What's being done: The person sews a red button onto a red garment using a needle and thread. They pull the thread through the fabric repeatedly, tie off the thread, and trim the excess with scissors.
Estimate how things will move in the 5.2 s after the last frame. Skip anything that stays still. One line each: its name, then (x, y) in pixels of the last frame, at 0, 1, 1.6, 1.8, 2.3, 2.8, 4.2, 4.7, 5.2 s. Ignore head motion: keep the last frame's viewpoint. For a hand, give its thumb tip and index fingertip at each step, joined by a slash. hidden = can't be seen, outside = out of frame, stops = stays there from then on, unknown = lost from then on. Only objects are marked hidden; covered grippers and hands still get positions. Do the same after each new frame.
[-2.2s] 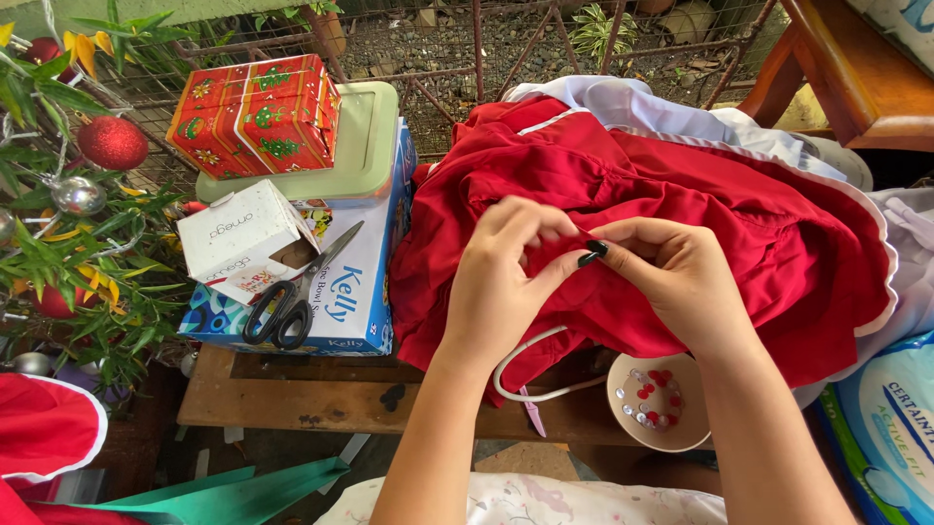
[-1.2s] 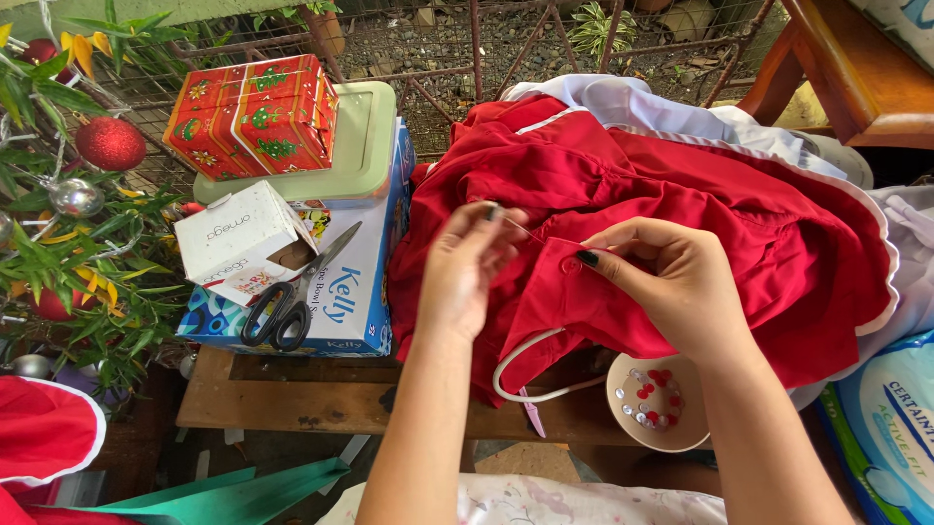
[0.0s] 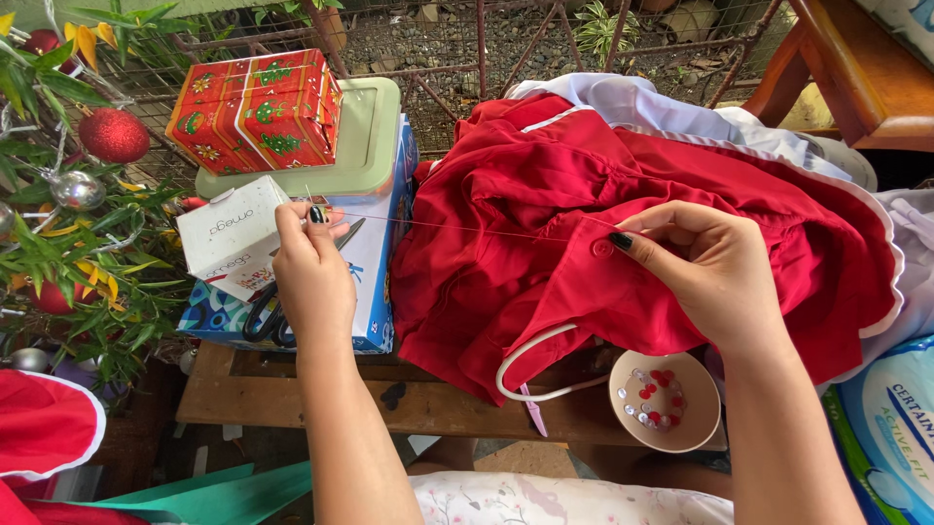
sewing needle with red thread: (309, 198) (617, 237) (603, 240) (587, 243) hidden hidden (525, 223) (327, 190) (177, 208)
left hand: (314, 219)/(316, 214) (579, 263)/(605, 249) (576, 241)/(541, 270) (563, 232)/(518, 269) (531, 226)/(493, 259) (529, 219)/(514, 252) (493, 203)/(496, 209) (340, 202)/(329, 174) (229, 238)/(192, 217)
right hand: (626, 242)/(624, 230) (632, 253)/(632, 243) (627, 255)/(626, 241) (618, 252)/(618, 242) (629, 240)/(629, 231) (600, 249)/(598, 243) (608, 246)/(603, 238) (618, 257)/(608, 218) (664, 247)/(655, 209)

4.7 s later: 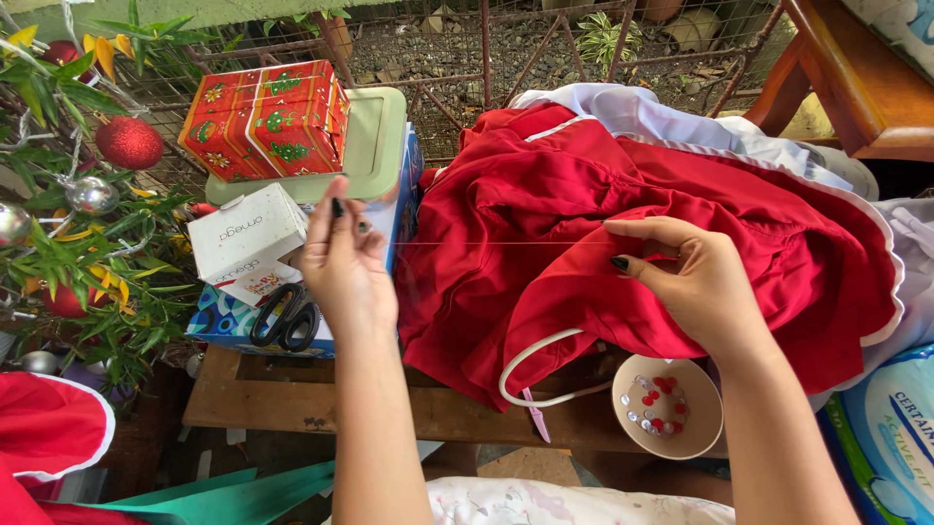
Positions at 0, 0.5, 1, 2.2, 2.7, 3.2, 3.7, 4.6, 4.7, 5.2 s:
sewing needle with red thread: (334, 198) (188, 216) hidden (624, 254) (626, 251) (627, 250) (628, 250) (623, 254) (617, 259) (629, 239)
left hand: (346, 210)/(336, 183) (238, 245)/(202, 224) (444, 209)/(453, 184) (603, 279)/(607, 266) (602, 282)/(605, 266) (602, 282)/(606, 265) (600, 282)/(606, 264) (604, 275)/(605, 263) (603, 271)/(604, 260) (596, 270)/(605, 260)
right hand: (619, 265)/(609, 227) (665, 256)/(655, 217) (641, 262)/(633, 216) (639, 257)/(638, 209) stops

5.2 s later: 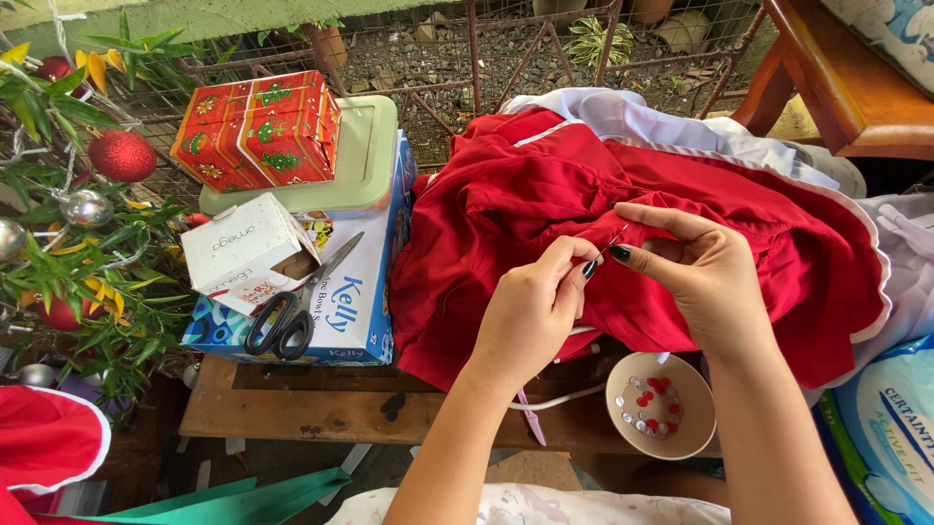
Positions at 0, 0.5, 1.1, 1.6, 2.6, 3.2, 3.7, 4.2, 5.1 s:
sewing needle with red thread: (614, 238) (613, 244) (611, 248) (617, 240) (628, 234) (697, 212) (600, 249) stops
left hand: (583, 269)/(591, 258) (582, 273)/(592, 258) (581, 270)/(588, 261) (585, 266)/(583, 274) (558, 261)/(562, 269) (457, 234)/(473, 214) (525, 247)/(529, 219) (465, 236)/(464, 213) (547, 271)/(547, 223)
right hand: (620, 255)/(621, 209) (626, 252)/(630, 205) (626, 257)/(626, 209) (620, 270)/(613, 228) (664, 216)/(666, 213) (724, 215)/(704, 219) (616, 256)/(596, 264) (780, 213)/(765, 218) (640, 244)/(622, 241)

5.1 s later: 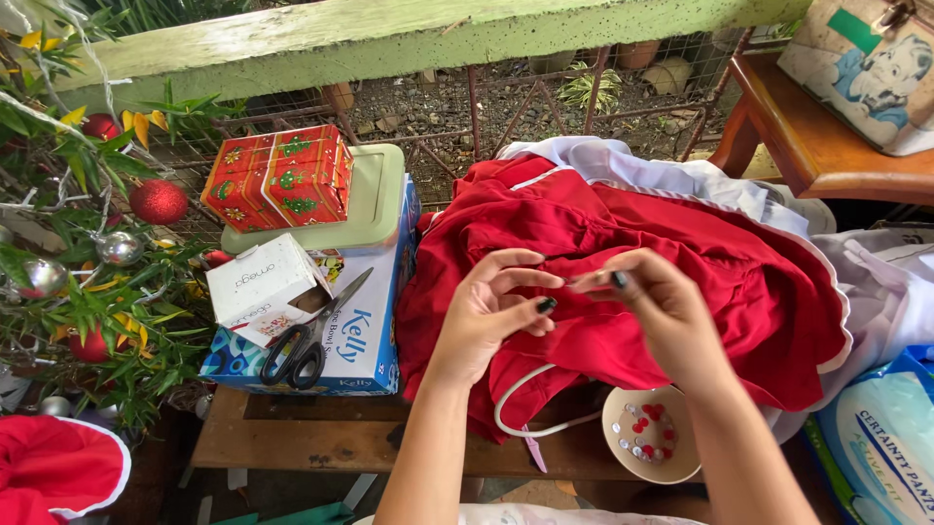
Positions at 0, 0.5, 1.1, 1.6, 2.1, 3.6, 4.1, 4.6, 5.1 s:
sewing needle with red thread: (584, 280) (561, 302) (557, 290) (505, 271) (298, 245) (539, 321) (444, 251) (563, 298) (571, 325)
left hand: (537, 303)/(536, 260) (557, 309)/(555, 280) (543, 296)/(548, 287) (475, 259)/(478, 257) (314, 255)/(304, 244) (540, 347)/(531, 359) (470, 263)/(476, 280) (537, 304)/(541, 316) (543, 333)/(554, 325)
right hand: (619, 278)/(604, 275) (571, 315)/(564, 320) (561, 301)/(562, 314) (572, 298)/(574, 308) (583, 309)/(586, 322) (614, 309)/(603, 316) (595, 334)/(583, 304) (594, 324)/(595, 300) (597, 310)/(611, 296)

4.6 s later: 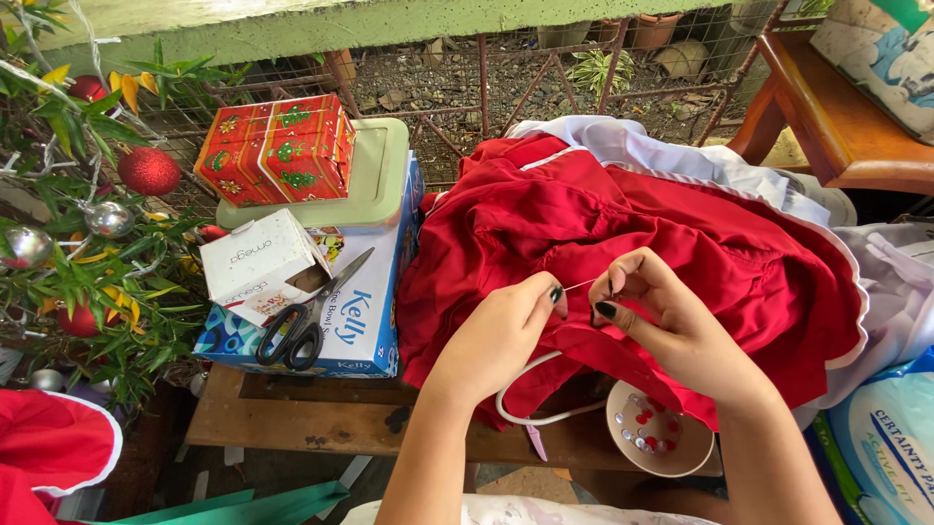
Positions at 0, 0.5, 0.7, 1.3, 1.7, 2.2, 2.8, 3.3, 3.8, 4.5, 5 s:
sewing needle with red thread: (578, 286) (585, 314) (591, 292) (576, 281) (589, 297) (579, 284) (547, 248) (426, 208) (267, 212) (331, 232) (587, 307)
left hand: (550, 291)/(553, 304) (555, 322)/(567, 313) (562, 308)/(570, 311) (552, 301)/(567, 300) (558, 310)/(570, 307) (565, 291)/(575, 290) (545, 260)/(558, 250) (447, 232)/(468, 220) (313, 235)/(323, 217) (378, 235)/(384, 231) (599, 335)/(603, 322)
right hand: (609, 313)/(612, 288) (612, 299)/(628, 285) (610, 298)/(629, 282) (609, 296)/(639, 276) (624, 287)/(654, 272) (595, 289)/(606, 271) (590, 305)/(593, 287) (550, 342)/(535, 319) (511, 418)/(472, 340) (628, 307)/(602, 289) (652, 295)/(617, 269)

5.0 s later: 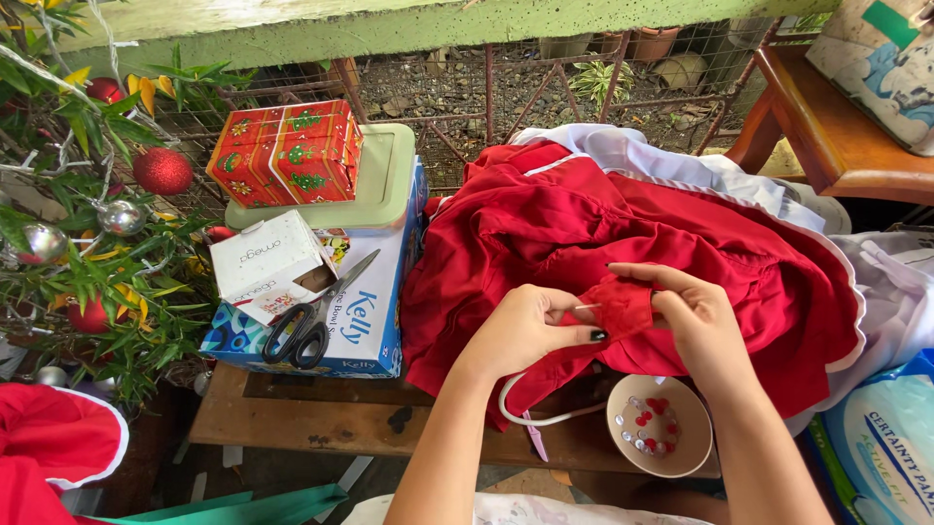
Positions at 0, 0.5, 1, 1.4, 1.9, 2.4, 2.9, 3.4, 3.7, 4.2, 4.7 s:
sewing needle with red thread: (585, 306) (554, 263) (545, 247) (508, 231) (497, 230) (520, 237) (500, 244) (495, 236) (464, 247) (479, 239) (480, 232)
left hand: (597, 334)/(601, 321) (554, 275)/(560, 288) (542, 263)/(551, 278) (523, 257)/(529, 274) (506, 243)/(514, 263) (532, 249)/(542, 270) (523, 249)/(536, 256) (523, 245)/(534, 253) (483, 235)/(489, 246) (504, 239)/(518, 248) (507, 234)/(522, 256)
right hand: (649, 294)/(615, 269) (600, 334)/(584, 304) (597, 318)/(579, 317) (591, 316)/(579, 309) (585, 326)/(575, 298) (576, 324)/(568, 309) (575, 321)/(570, 309) (571, 323)/(563, 293) (580, 323)/(572, 284) (562, 332)/(557, 293) (557, 336)/(557, 320)

